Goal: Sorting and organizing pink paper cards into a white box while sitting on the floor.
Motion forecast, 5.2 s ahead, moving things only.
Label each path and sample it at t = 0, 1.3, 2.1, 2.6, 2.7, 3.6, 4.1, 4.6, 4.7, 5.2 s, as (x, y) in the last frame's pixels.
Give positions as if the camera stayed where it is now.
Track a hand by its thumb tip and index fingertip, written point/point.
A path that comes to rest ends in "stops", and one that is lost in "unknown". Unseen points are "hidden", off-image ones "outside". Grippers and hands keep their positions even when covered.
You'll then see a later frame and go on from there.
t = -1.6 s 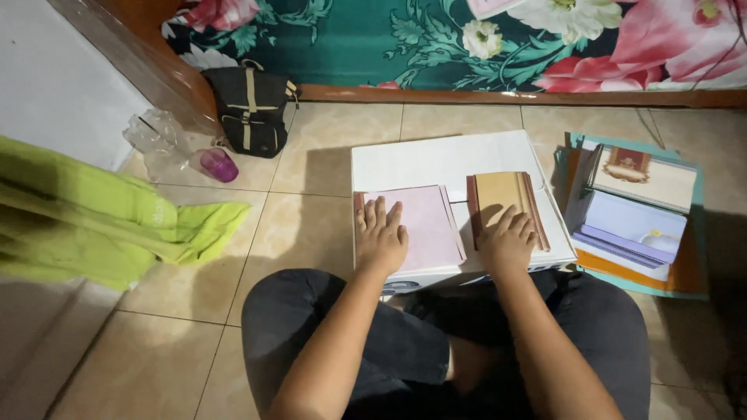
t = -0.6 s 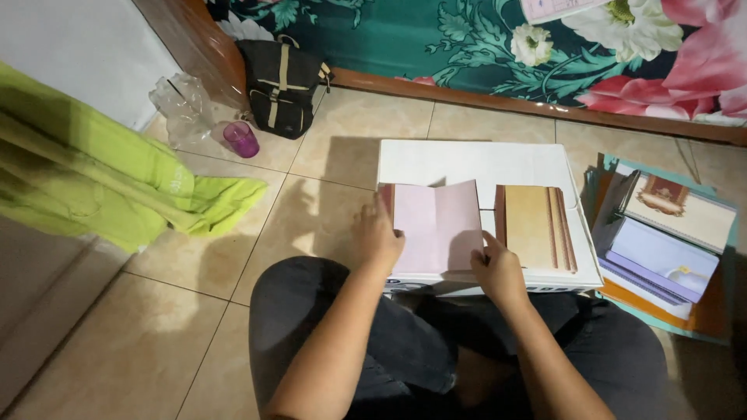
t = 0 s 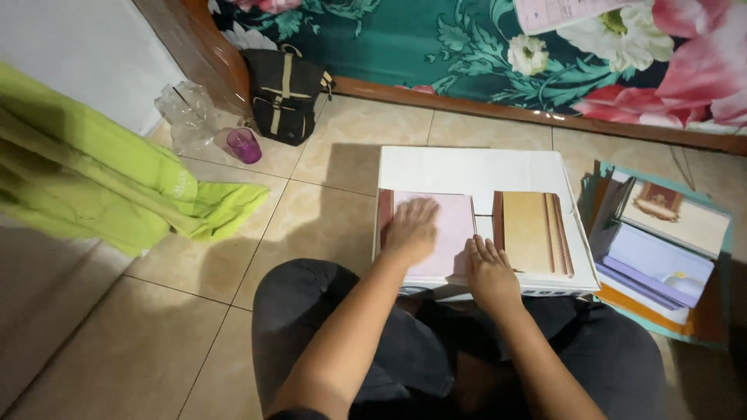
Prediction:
tan and pink folded card: (524, 231) (559, 202) (426, 232) (428, 226) (426, 227) (432, 226) (432, 226) hidden hidden hidden
tan and pink folded card: hidden (532, 228) (532, 228) (532, 228) (532, 228) (538, 218) (538, 199) (440, 210) (427, 224) (429, 226)
left hand: (435, 229)/(436, 208) (441, 243)/(440, 223) (394, 233)/(390, 235) (428, 232)/(421, 201) (445, 229)/(441, 208) (438, 239)/(436, 218) (433, 238)/(431, 216) (416, 219)/(405, 184) (424, 235)/(413, 207) (433, 212)/(432, 190)
right hand: (470, 262)/(471, 241) (552, 235)/(569, 232) (473, 255)/(476, 239) (465, 263)/(471, 233) (465, 262)/(471, 235) (517, 238)/(553, 229) (571, 221)/(573, 215) (482, 234)/(488, 219) (473, 239)/(479, 225) (468, 257)/(460, 228)

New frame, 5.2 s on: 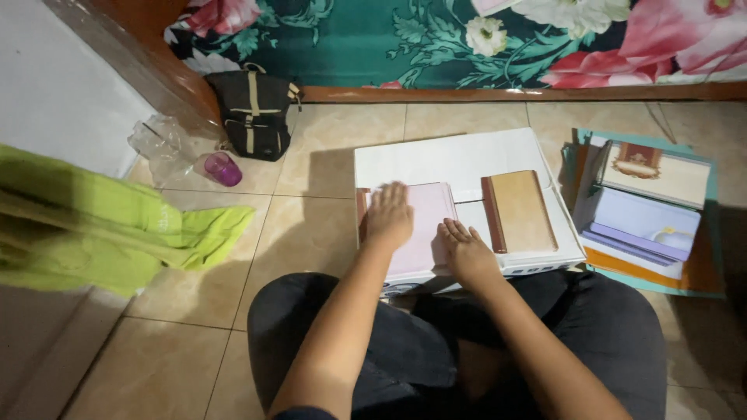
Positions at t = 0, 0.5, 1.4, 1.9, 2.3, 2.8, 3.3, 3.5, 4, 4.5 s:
tan and pink folded card: (521, 211) (521, 211) (519, 206) (509, 187) (421, 196) (407, 220) stops
left hand: (411, 213)/(408, 191) (417, 216)/(413, 194) (414, 219)/(410, 198) (413, 218)/(410, 201) (417, 216)/(416, 190) (423, 237)/(414, 211) (415, 212)/(409, 191) (424, 223)/(416, 200) (420, 225)/(415, 201) (418, 226)/(416, 203)
right hand: (451, 253)/(440, 225) (456, 249)/(444, 221) (493, 229)/(547, 206) (543, 205)/(544, 203) (468, 224)/(472, 220) (446, 249)/(455, 221) (450, 255)/(448, 228) (450, 253)/(448, 227) (455, 247)/(460, 221) (495, 232)/(537, 209)

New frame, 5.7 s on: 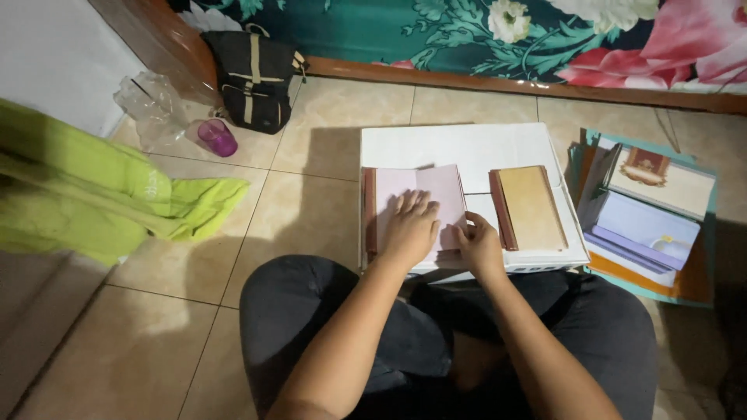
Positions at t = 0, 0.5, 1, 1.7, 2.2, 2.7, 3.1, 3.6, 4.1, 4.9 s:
tan and pink folded card: (529, 209) (529, 209) (529, 209) (522, 202) (515, 205) (437, 195) (420, 207) (413, 212) (433, 205) (433, 205)
left hand: (435, 221)/(436, 204) (425, 198)/(421, 176) (429, 222)/(429, 202) (425, 222)/(429, 202) (425, 222)/(428, 205) (437, 204)/(439, 210) (375, 199)/(373, 200) (436, 216)/(434, 193) stops
right hand: (454, 230)/(464, 215) (454, 249)/(452, 217) (464, 237)/(463, 217) (502, 223)/(553, 204) (514, 230)/(519, 237) (440, 241)/(451, 213) (461, 233)/(475, 203) (455, 245)/(455, 240) (456, 243)/(460, 233) (476, 224)/(470, 215)

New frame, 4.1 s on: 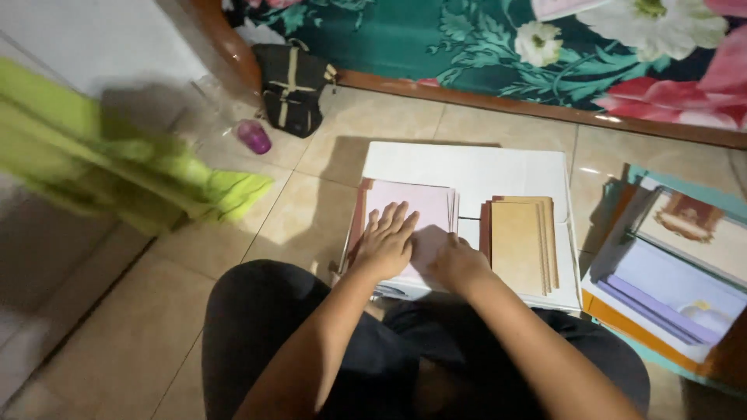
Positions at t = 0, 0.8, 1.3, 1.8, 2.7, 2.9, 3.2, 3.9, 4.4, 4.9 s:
tan and pink folded card: (515, 245) (515, 245) (515, 245) (506, 242) (517, 243) (552, 207) (447, 215) (399, 238) (399, 231) (399, 231)
left hand: (409, 241)/(414, 216) (405, 241)/(410, 216) (400, 246)/(407, 219) (471, 244)/(468, 227) (497, 234)/(475, 206) (499, 218)/(465, 195) (398, 231)/(390, 220) (419, 240)/(420, 212) (427, 249)/(429, 224) (424, 248)/(425, 222)
right hand: (431, 270)/(441, 261) (447, 254)/(445, 244) (478, 263)/(530, 238) (474, 264)/(525, 247) (541, 259)/(565, 233) (573, 244)/(593, 224) (477, 252)/(489, 235) (433, 279)/(431, 257) (440, 265)/(452, 243) (492, 257)/(526, 235)

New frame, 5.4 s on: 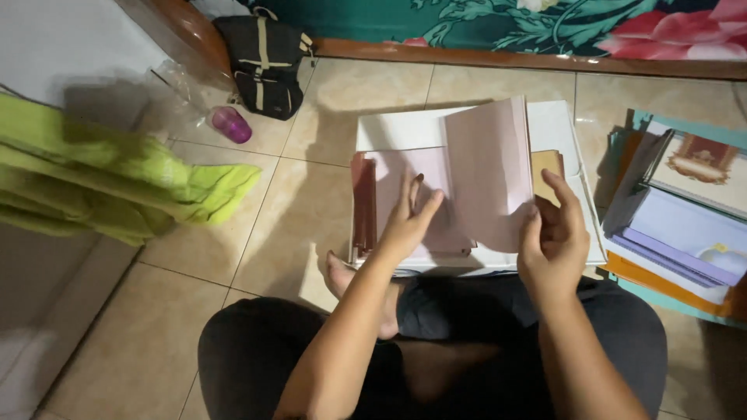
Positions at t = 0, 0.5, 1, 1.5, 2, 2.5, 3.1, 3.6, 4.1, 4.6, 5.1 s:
tan and pink folded card: (488, 175) (409, 210) (405, 207) (399, 209) (399, 209) (399, 209) hidden hidden hidden hidden hidden
tan and pink folded card: (545, 173) (545, 173) (545, 173) (545, 173) (526, 199) (474, 169) (407, 214) (403, 209) stops
tan and pink folded card: hidden hidden hidden hidden hidden (540, 193) (540, 193) (540, 193) (538, 192) (511, 196) (503, 194)
left hand: (440, 192)/(409, 171) (379, 211)/(361, 184) (421, 190)/(415, 167) (429, 218)/(429, 192) (430, 218)/(429, 192) (418, 207)/(419, 201) (393, 227)/(382, 186) (431, 209)/(425, 184) stops
right hand: (538, 212)/(548, 171) (458, 225)/(455, 212) (452, 240)/(450, 222) (494, 223)/(524, 191) (523, 213)/(540, 212) (550, 204)/(542, 193) (455, 229)/(455, 221) (447, 241)/(453, 217) (501, 215)/(554, 190) (485, 220)/(536, 188) (478, 221)/(540, 181)

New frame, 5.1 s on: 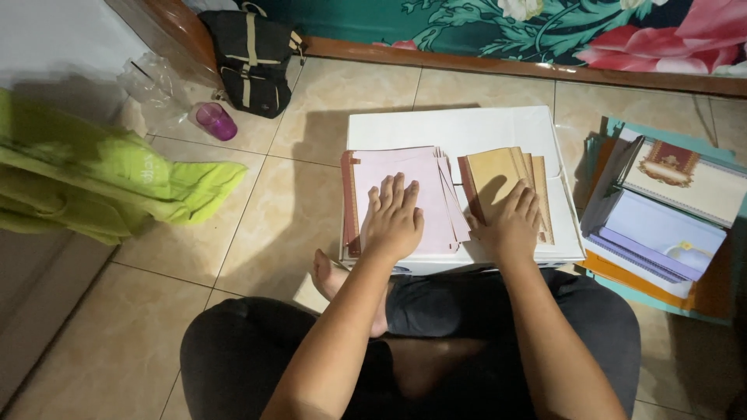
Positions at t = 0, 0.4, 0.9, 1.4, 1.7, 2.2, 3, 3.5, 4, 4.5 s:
tan and pink folded card: (493, 191) (501, 191) (454, 185) (403, 208) (397, 209) (402, 205) stops
tan and pink folded card: hidden hidden (506, 193) (506, 193) (506, 193) (506, 193) (498, 189) (523, 187) (540, 171) (417, 195)
left hand: (419, 208)/(414, 184) (419, 209)/(414, 185) (430, 203)/(432, 201) (364, 219)/(360, 221) (403, 219)/(405, 197) (405, 185)/(393, 165) (403, 190)/(391, 167) (402, 190)/(392, 169) (403, 195)/(394, 178) (412, 205)/(407, 192)
right hand: (465, 220)/(523, 182) (501, 216)/(539, 173) (472, 199)/(488, 187) (450, 231)/(467, 197) (443, 243)/(441, 225) (470, 217)/(488, 196) (477, 212)/(529, 180) (532, 200)/(544, 191) (538, 195)/(580, 165) (471, 207)/(467, 218)

